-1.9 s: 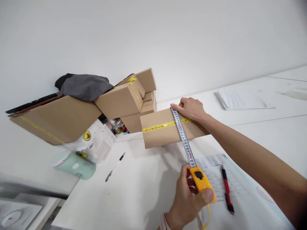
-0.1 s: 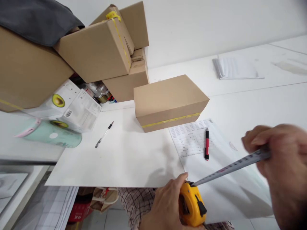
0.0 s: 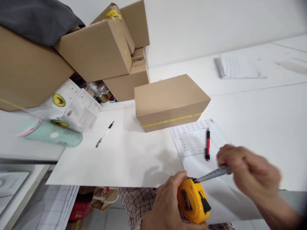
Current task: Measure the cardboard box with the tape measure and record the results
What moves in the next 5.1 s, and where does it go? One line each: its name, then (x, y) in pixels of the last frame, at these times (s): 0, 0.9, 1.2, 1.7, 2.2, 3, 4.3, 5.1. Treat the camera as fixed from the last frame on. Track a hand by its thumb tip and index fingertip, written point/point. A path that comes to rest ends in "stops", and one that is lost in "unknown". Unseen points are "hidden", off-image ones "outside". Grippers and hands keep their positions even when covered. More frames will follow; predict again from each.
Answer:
yellow tape measure: (194, 201) (150, 95) stops
red and black pen: (208, 144) (205, 144) (225, 147) (200, 132) (201, 133) stops
left hand: (202, 229)/(181, 173) (159, 111)/(159, 103) (181, 156)/(181, 146) (183, 161)/(182, 145) stops
right hand: (219, 156)/(205, 147) (217, 140)/(210, 135) (202, 138)/(208, 139) (178, 129)/(182, 132) (181, 131)/(188, 136) stops

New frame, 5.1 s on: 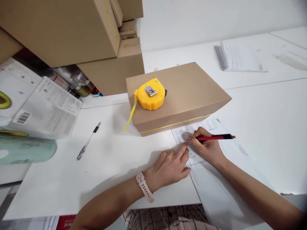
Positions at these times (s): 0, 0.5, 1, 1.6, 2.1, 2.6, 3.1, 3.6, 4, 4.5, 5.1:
yellow tape measure: (151, 95) (151, 95) (151, 95) (151, 95) (154, 94) (203, 183) (153, 150) (92, 108) (104, 101) (102, 94) (100, 96)
red and black pen: (213, 137) (214, 137) (217, 139) (219, 141) stops
left hand: (189, 170)/(186, 150) (189, 170)/(186, 150) (189, 170)/(186, 150) (178, 148)/(182, 148) (168, 106)/(150, 80) (247, 210)/(195, 141) (154, 164)/(140, 120) (83, 96)/(95, 100) (96, 86)/(107, 92) (93, 79)/(105, 87) (92, 81)/(104, 88)

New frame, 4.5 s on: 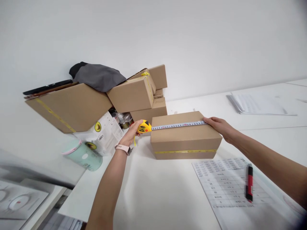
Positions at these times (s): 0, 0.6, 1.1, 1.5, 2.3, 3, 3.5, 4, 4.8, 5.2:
yellow tape measure: (144, 127) (143, 128) (143, 129) (196, 196) (202, 169) (155, 163) (166, 154) (208, 185) (217, 190) (219, 191)
cardboard box with yellow tape: (185, 135) (185, 135) (185, 135) (185, 135) (185, 135) (186, 137) (185, 127) (185, 129) stops
left hand: (143, 120)/(146, 123) (142, 120)/(145, 124) (144, 123)/(144, 124) (202, 199)/(201, 178) (206, 157)/(210, 161) (155, 162)/(153, 150) (174, 155)/(164, 140) (221, 192)/(208, 170) (230, 199)/(208, 170) (234, 202)/(210, 172)
right hand: (202, 118)/(204, 124) (201, 118)/(205, 125) (204, 117)/(212, 125) (184, 109)/(190, 116) (175, 112)/(181, 116) (215, 129)/(208, 123) (196, 103)/(195, 109) (192, 98)/(196, 110) (186, 103)/(193, 109) (187, 103)/(192, 109)

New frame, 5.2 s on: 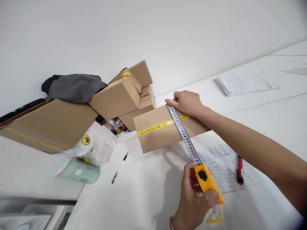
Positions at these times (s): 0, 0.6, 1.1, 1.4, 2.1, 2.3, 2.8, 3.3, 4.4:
yellow tape measure: (208, 183) (209, 191) (208, 229) outside outside (159, 156) (160, 135) stops
cardboard box with yellow tape: (170, 127) (170, 128) (174, 141) (176, 136) stops
red and black pen: (240, 169) (240, 169) (240, 169) (240, 169) (240, 169) (237, 163) (245, 166) hidden (224, 160)
left hand: (219, 195)/(199, 165) (220, 207)/(198, 170) outside/(196, 199) outside/(212, 221) outside/(184, 196) (170, 169)/(152, 149) (185, 166)/(186, 156) (217, 199)/(212, 177) (216, 195)/(211, 176)
right hand: (167, 100)/(175, 104) (168, 98)/(176, 104) (188, 130)/(193, 133) (238, 116)/(212, 123) (231, 172)/(226, 171) (226, 162)/(233, 161) (247, 170)/(238, 167) unknown

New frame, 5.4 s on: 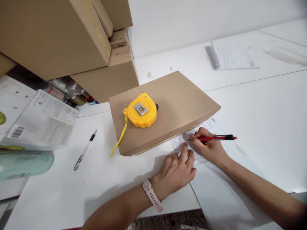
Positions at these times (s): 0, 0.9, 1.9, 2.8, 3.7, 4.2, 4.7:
yellow tape measure: (142, 111) (142, 111) (142, 111) (142, 111) (142, 111) (142, 111) (146, 117)
red and black pen: (213, 138) (215, 137) (214, 137) (215, 137) (240, 145) (224, 143) (224, 143)
left hand: (193, 167)/(190, 151) (194, 168)/(190, 152) (194, 168)/(190, 152) (194, 168)/(190, 152) (193, 169)/(190, 152) (184, 160)/(195, 157) (163, 126)/(135, 98)
right hand: (189, 135)/(197, 142) (190, 135)/(199, 141) (190, 136)/(199, 141) (192, 135)/(199, 140) (230, 134)/(227, 128) (240, 139)/(225, 127) (254, 139)/(243, 129)

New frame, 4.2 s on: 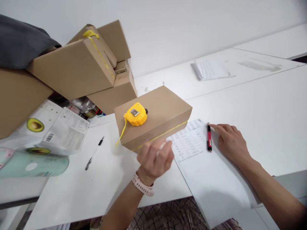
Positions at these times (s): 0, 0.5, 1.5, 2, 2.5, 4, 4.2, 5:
yellow tape measure: (136, 114) (139, 117) (87, 134) (101, 127) (108, 144) (135, 180) (126, 166) (162, 155)
cardboard box with yellow tape: (153, 118) (153, 118) (153, 118) (153, 118) (153, 118) (153, 118) (152, 116) (148, 108)
left hand: (168, 146)/(173, 141) (149, 121)/(131, 105) (79, 127)/(85, 127) (93, 121)/(100, 121) (101, 149)/(108, 133) (144, 188)/(125, 159) (125, 169)/(119, 153) (171, 161)/(158, 138)
right hand: (223, 135)/(210, 126) (226, 130)/(218, 124) (175, 85)/(182, 88) (166, 94)/(168, 101) (166, 78)/(172, 86) (176, 74)/(170, 85) unknown

